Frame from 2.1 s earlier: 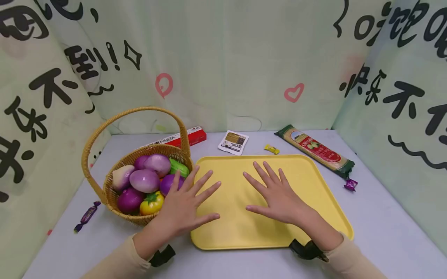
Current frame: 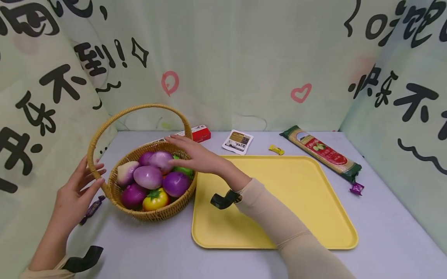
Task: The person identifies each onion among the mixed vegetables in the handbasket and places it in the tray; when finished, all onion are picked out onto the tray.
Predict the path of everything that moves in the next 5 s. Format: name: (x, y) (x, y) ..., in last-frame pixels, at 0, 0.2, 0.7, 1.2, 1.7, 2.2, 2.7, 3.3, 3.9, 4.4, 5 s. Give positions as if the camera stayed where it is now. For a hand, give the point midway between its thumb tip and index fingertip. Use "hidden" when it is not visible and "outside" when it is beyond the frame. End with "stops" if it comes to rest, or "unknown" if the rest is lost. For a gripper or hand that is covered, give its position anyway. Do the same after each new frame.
dark purple onion: (161, 161) (161, 161) (161, 161) (161, 161) (161, 161) (161, 161) (159, 162) (156, 163) (157, 162) (158, 156) (174, 153)
right hand: (175, 150) (168, 148) (165, 148) (169, 151) (170, 159) (172, 161) (168, 158) (163, 159) (164, 161) (163, 150) (178, 151)

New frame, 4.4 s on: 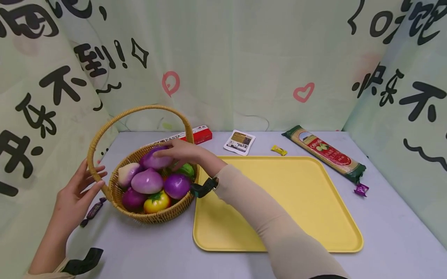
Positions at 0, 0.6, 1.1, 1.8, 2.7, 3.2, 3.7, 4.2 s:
dark purple onion: (158, 158) (173, 155) (200, 147) (215, 150) (222, 162) (223, 168) stops
right hand: (164, 152) (179, 153) (205, 148) (221, 150) (229, 162) stops

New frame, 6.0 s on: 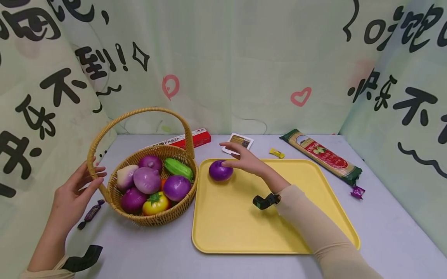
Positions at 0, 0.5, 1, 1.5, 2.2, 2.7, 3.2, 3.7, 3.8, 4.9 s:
light purple onion: (147, 181) (147, 181) (147, 181) (147, 181) (147, 181) (147, 181) (146, 180) (142, 184) (141, 184) (137, 190)
right hand: (227, 153) (216, 155) (197, 158) (177, 163) (158, 165) (150, 167) (155, 174) (153, 177) (151, 178) (142, 189)

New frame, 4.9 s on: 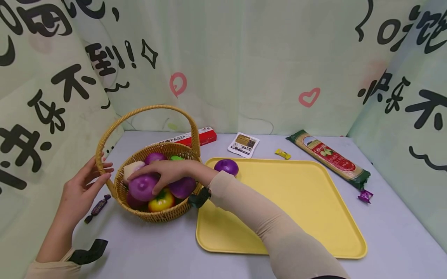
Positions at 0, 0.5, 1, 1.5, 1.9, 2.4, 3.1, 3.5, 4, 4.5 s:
light purple onion: (143, 187) (145, 182) (149, 180) (159, 177) (166, 177) (172, 173) (186, 169) (197, 165) (207, 160) (217, 161)
right hand: (148, 186) (150, 181) (154, 178) (164, 175) (170, 175) (175, 172) (191, 166) (201, 163) (211, 158) (222, 158)

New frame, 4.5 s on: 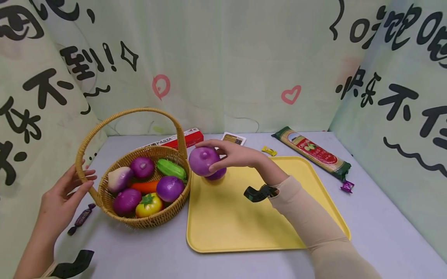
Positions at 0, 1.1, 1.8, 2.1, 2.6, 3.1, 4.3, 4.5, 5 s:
light purple onion: (204, 161) (229, 160) (242, 162) (246, 164) (251, 167) (252, 171) stops
right hand: (209, 158) (233, 157) (246, 159) (251, 161) (255, 163) (257, 166) (261, 166) stops

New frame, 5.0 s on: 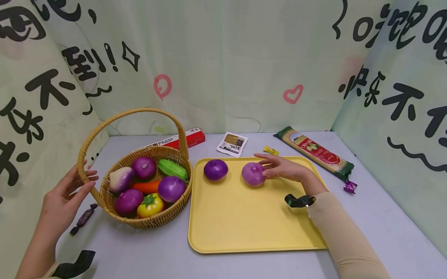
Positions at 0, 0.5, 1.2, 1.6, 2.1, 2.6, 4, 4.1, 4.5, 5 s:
right hand: (264, 164) (269, 152) (257, 147) (242, 147) (227, 146) (214, 146) (165, 155) (163, 156) (154, 158) (142, 164)

